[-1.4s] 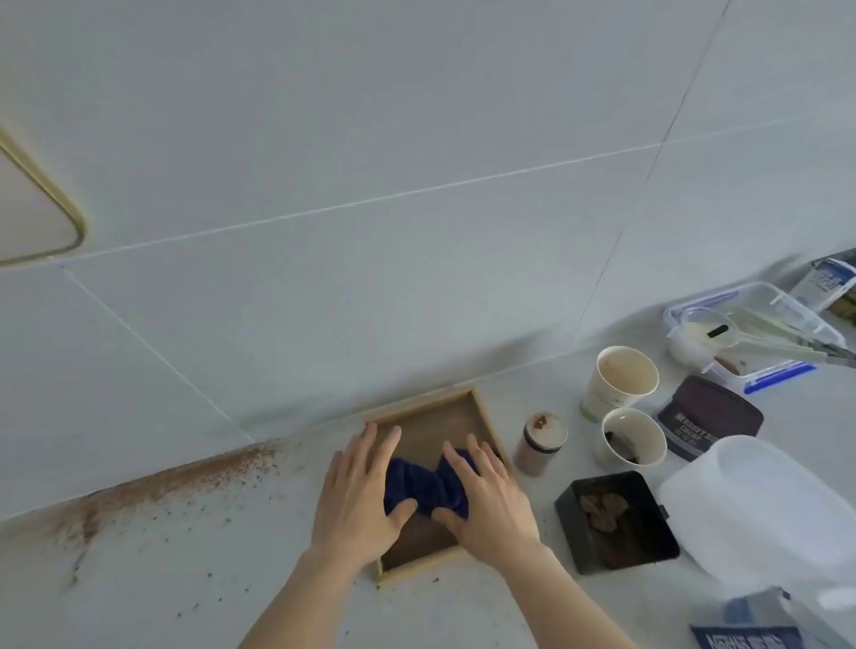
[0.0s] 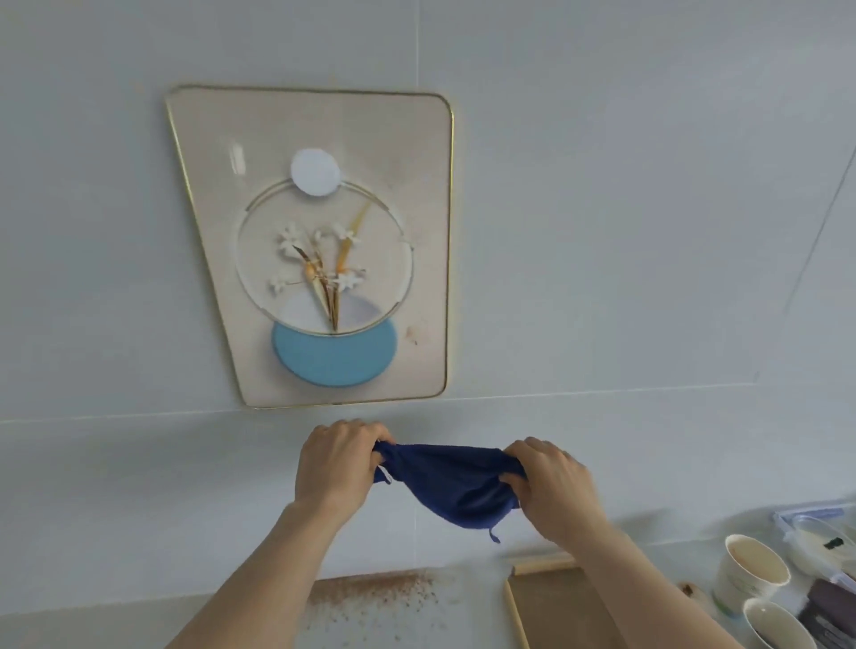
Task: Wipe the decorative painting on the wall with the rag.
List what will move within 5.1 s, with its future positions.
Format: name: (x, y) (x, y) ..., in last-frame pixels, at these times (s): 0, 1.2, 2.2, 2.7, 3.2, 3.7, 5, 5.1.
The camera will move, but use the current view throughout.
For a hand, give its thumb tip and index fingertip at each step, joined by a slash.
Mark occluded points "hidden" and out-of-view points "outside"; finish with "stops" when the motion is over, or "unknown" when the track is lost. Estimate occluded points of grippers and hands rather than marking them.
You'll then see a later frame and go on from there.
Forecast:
dark blue rag: (452, 482) (419, 306) (435, 310) (424, 362) (417, 236) (422, 204) (381, 151) (389, 164)
left hand: (371, 449)/(389, 443) (374, 300)/(372, 254) (367, 294)/(371, 251) (376, 297)/(368, 249) (376, 277)/(335, 208) (379, 274)/(337, 207) (379, 265)/(331, 176) (377, 263)/(330, 179)
right hand: (508, 463)/(505, 459) (428, 324)/(427, 280) (440, 323)/(423, 299) (443, 381)/(416, 360) (423, 262)/(399, 233) (438, 226)/(418, 198) (395, 177)/(382, 138) (384, 193)/(371, 159)

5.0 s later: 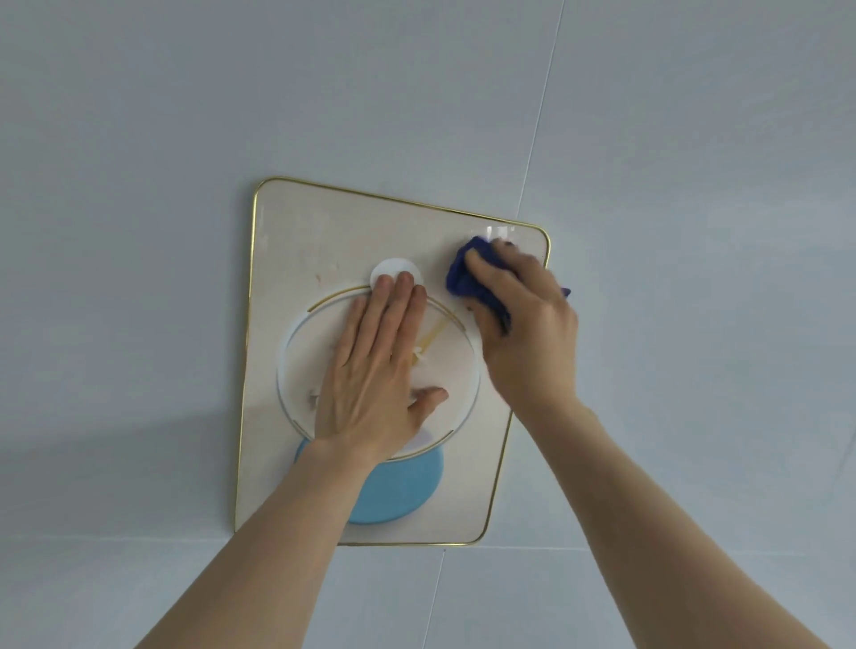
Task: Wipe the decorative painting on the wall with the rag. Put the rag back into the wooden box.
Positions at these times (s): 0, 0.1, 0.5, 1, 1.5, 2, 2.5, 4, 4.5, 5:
dark blue rag: (479, 274) (483, 287) (490, 304) (495, 335) (472, 370) (339, 274) (380, 238) (506, 563) outside outside
left hand: (438, 386)/(409, 286) (436, 383)/(406, 288) (438, 384)/(408, 287) (439, 384)/(410, 287) (406, 378)/(356, 251) (339, 364)/(270, 227) (338, 372)/(268, 228) (468, 518)/(441, 452) (534, 639)/(532, 641) outside
right hand: (482, 299)/(478, 259) (463, 312)/(456, 275) (490, 320)/(470, 299) (490, 353)/(473, 330) (481, 378)/(464, 354) (319, 300)/(298, 278) (363, 246)/(349, 224) (529, 503)/(528, 506) (672, 638)/(669, 641) outside

